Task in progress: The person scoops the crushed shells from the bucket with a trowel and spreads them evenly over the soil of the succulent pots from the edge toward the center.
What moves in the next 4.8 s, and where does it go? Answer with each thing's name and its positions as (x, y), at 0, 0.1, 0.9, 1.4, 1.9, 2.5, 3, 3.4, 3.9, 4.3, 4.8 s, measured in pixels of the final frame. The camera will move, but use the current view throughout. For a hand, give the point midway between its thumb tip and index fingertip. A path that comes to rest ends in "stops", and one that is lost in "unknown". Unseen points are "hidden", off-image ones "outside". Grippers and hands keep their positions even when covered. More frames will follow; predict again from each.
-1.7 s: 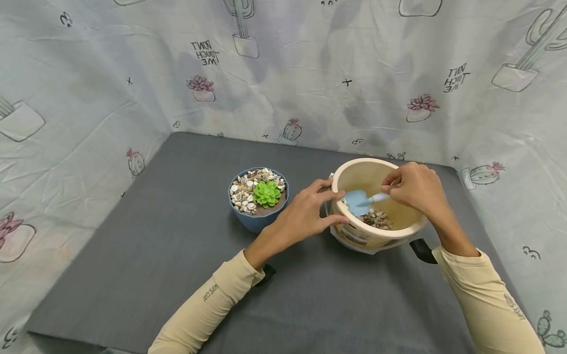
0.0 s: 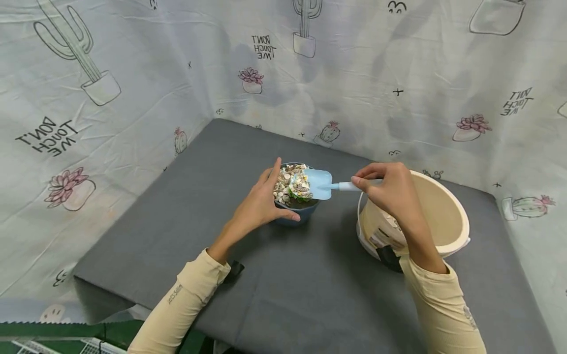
light blue plastic trowel: (330, 186) (323, 184) (318, 178) (331, 171) (431, 182) (411, 204) (400, 210) (405, 211) (431, 204) (428, 193) (347, 183)
left hand: (288, 187) (286, 187) (287, 183) (280, 184) (278, 180) (386, 211) (390, 215) (389, 216) (386, 212) (344, 195) (284, 186)
right hand: (353, 180) (344, 179) (334, 178) (354, 170) (463, 180) (429, 195) (414, 201) (425, 201) (463, 198) (460, 189) (375, 177)

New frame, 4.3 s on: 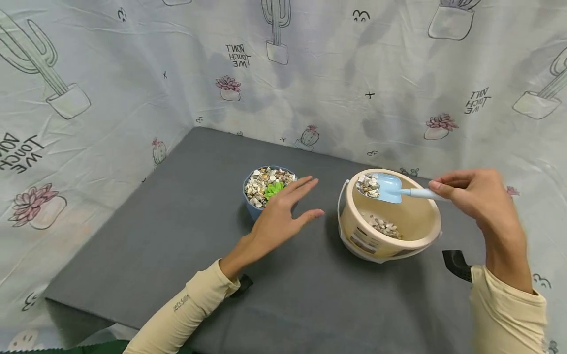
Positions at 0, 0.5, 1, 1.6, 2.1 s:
light blue plastic trowel: (399, 191) (321, 184) (292, 190) (287, 185) (304, 179)
left hand: (318, 196) (260, 190) stops
right hand: (427, 186) (347, 178) (309, 182) (305, 176) (329, 168)

